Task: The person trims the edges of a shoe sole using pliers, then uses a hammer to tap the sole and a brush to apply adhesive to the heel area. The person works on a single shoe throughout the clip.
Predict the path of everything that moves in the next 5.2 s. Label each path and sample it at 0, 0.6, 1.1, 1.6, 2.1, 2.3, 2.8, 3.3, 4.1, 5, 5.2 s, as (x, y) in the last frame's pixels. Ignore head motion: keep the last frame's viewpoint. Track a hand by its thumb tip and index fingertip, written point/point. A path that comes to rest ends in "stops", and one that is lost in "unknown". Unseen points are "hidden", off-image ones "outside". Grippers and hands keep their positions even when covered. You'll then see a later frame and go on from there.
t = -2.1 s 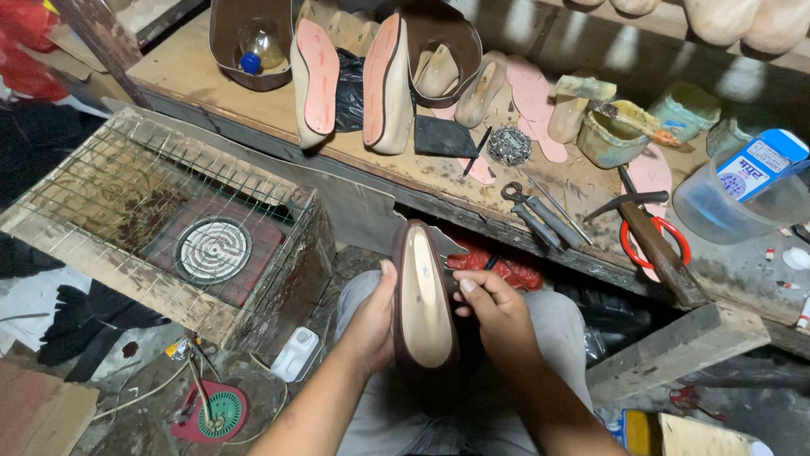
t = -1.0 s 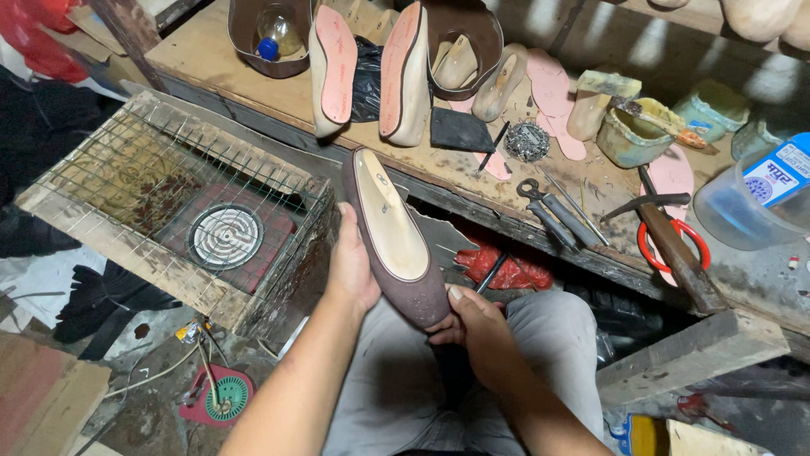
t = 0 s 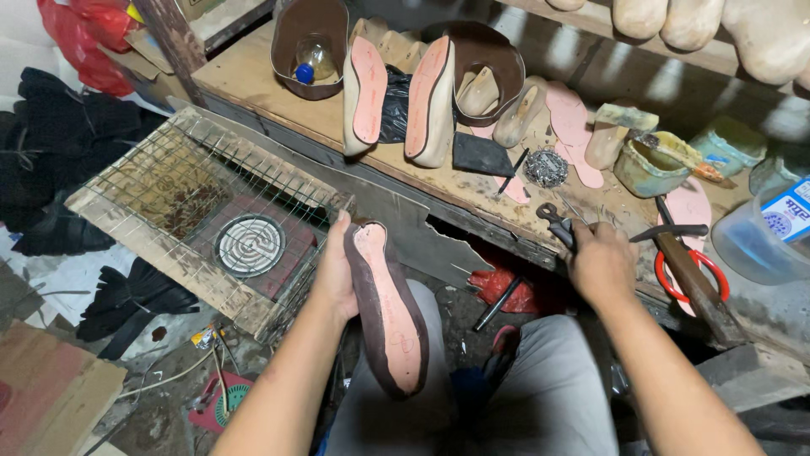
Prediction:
brown shoe on a wooden last: (385, 308) (401, 280) (413, 284) (415, 289) (400, 273) (414, 283) (420, 274) (219, 263) (237, 283) (240, 259) (240, 259)
grey-handled pliers: (562, 229) (488, 281) (473, 270) (475, 266) (544, 223) (563, 217) (470, 303) (525, 278) (536, 290) stops
left hand: (341, 212)/(378, 229) (379, 194)/(398, 201) (413, 196)/(416, 218) (413, 203)/(420, 222) (380, 203)/(396, 212) (402, 228)/(421, 237) (405, 271)/(408, 235) (253, 282)/(255, 272) (250, 321)/(204, 304) (236, 318)/(198, 293) (241, 313)/(200, 292)
right hand: (564, 257)/(575, 223) (488, 288)/(478, 285) (465, 292)/(465, 292) (464, 292)/(472, 280) (530, 236)/(526, 239) (547, 231)/(562, 244) (454, 309)/(447, 292) (514, 287)/(527, 264) (530, 300)/(545, 279) stops

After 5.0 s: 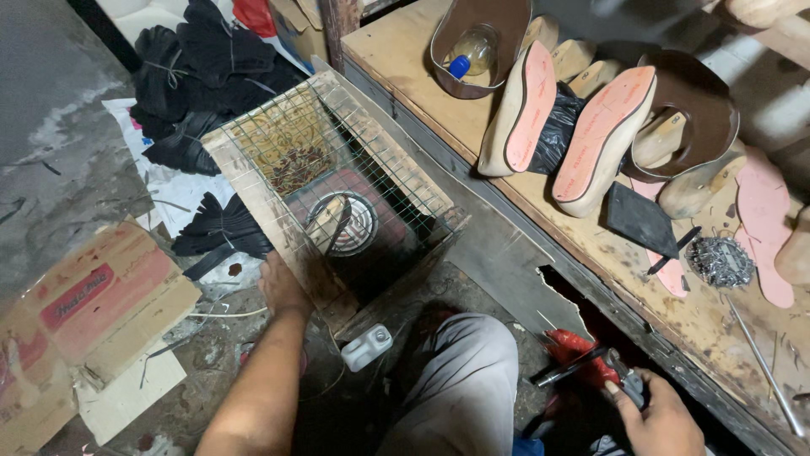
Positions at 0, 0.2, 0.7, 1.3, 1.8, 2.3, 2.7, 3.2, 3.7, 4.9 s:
brown shoe on a wooden last: (325, 231) (326, 230) (332, 230) (313, 254) (353, 302) (515, 326) (520, 349) (521, 351) (528, 362) (529, 373)
grey-handled pliers: (628, 383) (627, 382) (627, 382) (626, 379) (530, 356) (557, 361) (562, 420) (566, 425) (542, 386) (548, 395)
left hand: (305, 286)/(280, 252) (312, 283)/(282, 251) (317, 278)/(284, 240) (306, 286)/(280, 266) (343, 361)/(346, 294) (501, 269)/(533, 248) (551, 287)/(549, 305) (549, 294)/(545, 313) (548, 304)/(545, 300) (536, 381)/(566, 334)
right hand: (613, 389)/(642, 371) (612, 389)/(642, 370) (613, 389)/(641, 371) (614, 387)/(638, 368) (494, 377)/(498, 346) (513, 369)/(534, 336) (535, 444)/(537, 398) (550, 454)/(567, 417) (536, 416)/(552, 403) (540, 438)/(539, 387)

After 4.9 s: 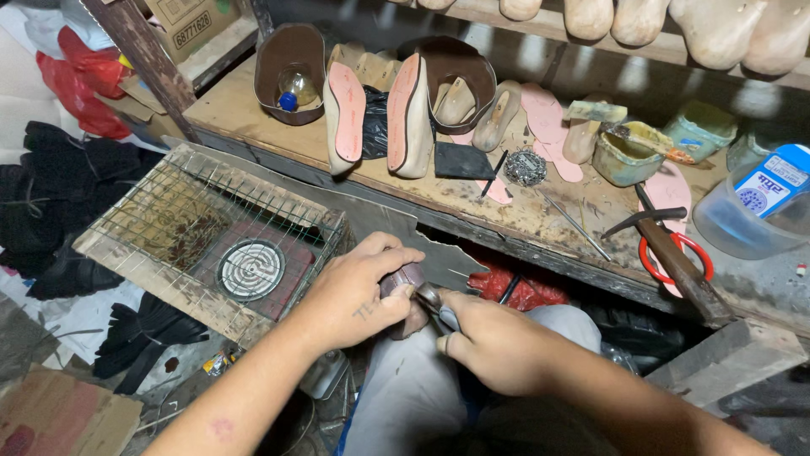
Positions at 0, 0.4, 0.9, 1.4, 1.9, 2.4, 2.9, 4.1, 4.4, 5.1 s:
brown shoe on a wooden last: (405, 294) (397, 292) (393, 292) (388, 291) (381, 292) (376, 290) (379, 289) (381, 296) (373, 299) (394, 285)
grey-handled pliers: (440, 310) (423, 305) (419, 306) (422, 307) (406, 306) (397, 311) (395, 333) (379, 329) (388, 336) (471, 279)
left hand: (410, 297)/(420, 254) (401, 288)/(408, 255) (395, 287)/(395, 258) (388, 290)/(392, 265) (373, 291)/(380, 268) (368, 286)/(372, 264) (367, 284)/(372, 263) (367, 287)/(358, 266) (351, 298)/(346, 265) (400, 304)/(373, 225)
right hand: (444, 344)/(434, 309) (439, 335)/(439, 310) (423, 329)/(429, 303) (411, 330)/(417, 309) (397, 325)/(419, 314) (386, 328)/(406, 307) (385, 336)/(377, 332) (375, 354)/(383, 332) (386, 366)/(390, 342) (452, 302)/(452, 283)

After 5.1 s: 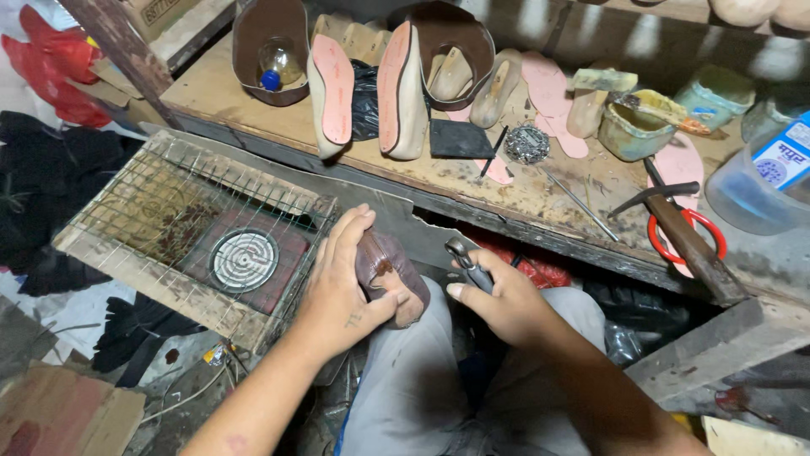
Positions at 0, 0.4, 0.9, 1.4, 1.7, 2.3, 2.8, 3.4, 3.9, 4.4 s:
brown shoe on a wooden last: (390, 276) (425, 254) (467, 321) (455, 303) (456, 300) (454, 303) (491, 355) (469, 348) (459, 338) (398, 301)
grey-handled pliers: (471, 267) (541, 222) (561, 214) (561, 214) (561, 214) (561, 214) (561, 214) (554, 204) (558, 203) (494, 264)
wooden-handled hammer: (683, 237) (683, 237) (676, 226) (620, 305) (606, 346) (623, 383) (663, 220) (678, 234) stops
left hand: (397, 295)/(365, 213) (442, 270)/(414, 196) (483, 334)/(498, 296) (464, 339)/(469, 290) (463, 333)/(467, 293) (466, 335)/(471, 292) (516, 369)/(511, 287) (506, 336)/(497, 266) (495, 319)/(482, 239) (367, 214)/(382, 230)
right hand: (452, 290)/(451, 270) (530, 245)/(551, 220) (633, 228)/(650, 209) (606, 331)/(600, 321) (582, 367)/(582, 357) (557, 376)/(561, 364) (654, 241)/(678, 213) (554, 230)/(567, 224) (553, 227)/(570, 189) (482, 278)/(464, 249)

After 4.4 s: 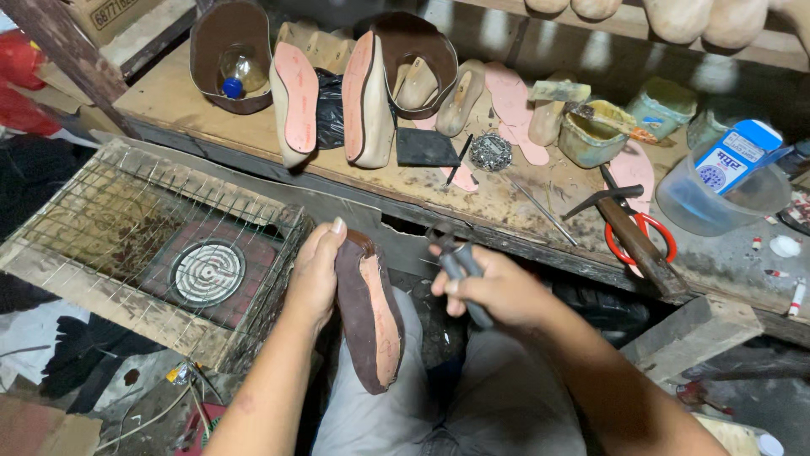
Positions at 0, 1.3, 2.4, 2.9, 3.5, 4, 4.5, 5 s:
brown shoe on a wooden last: (368, 310) (389, 321) (392, 319) (401, 317) (396, 322) (397, 320) (362, 357) (354, 358)
grey-handled pliers: (461, 271) (456, 317) (456, 278) (446, 277) (443, 293) (437, 280) (413, 298) (404, 301)
left hand: (335, 224)/(351, 239) (396, 233)/(392, 257) (399, 230)/(394, 253) (417, 237)/(401, 257) (404, 238)/(393, 264) (406, 223)/(394, 249) (394, 270)/(383, 266) (393, 300)/(386, 261)
right hand: (451, 285)/(433, 256) (440, 310)/(424, 298) (453, 298)/(447, 277) (478, 306)/(462, 276) (442, 305)/(442, 291) (439, 300)/(454, 279) (433, 309)/(429, 300) (426, 315)/(431, 310)

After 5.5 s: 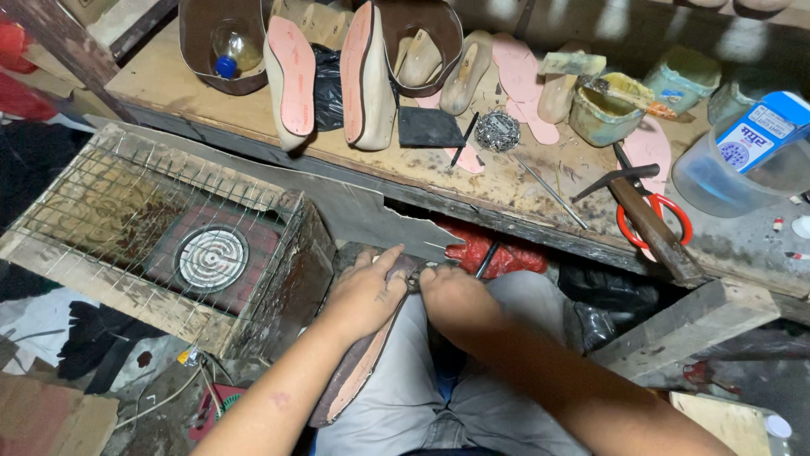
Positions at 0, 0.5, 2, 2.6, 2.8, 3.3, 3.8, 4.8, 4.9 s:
brown shoe on a wooden last: (362, 339) (359, 344) (384, 279) (375, 301) (371, 304) (376, 305) (368, 293) (378, 295) (380, 294)
grey-handled pliers: (415, 280) (417, 282) (429, 250) (412, 284) (404, 285) (427, 286) (393, 252) (408, 261) (407, 260)
left hand: (403, 279)/(400, 243) (403, 281)/(405, 252) (400, 251)/(405, 209) (372, 284)/(372, 236) (361, 290)/(366, 241) (368, 296)/(378, 248) (353, 260)/(354, 218) (377, 264)/(371, 219) (384, 266)/(376, 221)
right hand: (436, 294)/(437, 286) (421, 301)/(432, 288) (458, 264)/(461, 256) (413, 313)/(414, 282) (412, 325)/(407, 289) (440, 318)/(449, 293) (376, 261)/(383, 241) (433, 261)/(427, 238) (431, 259)/(425, 229)

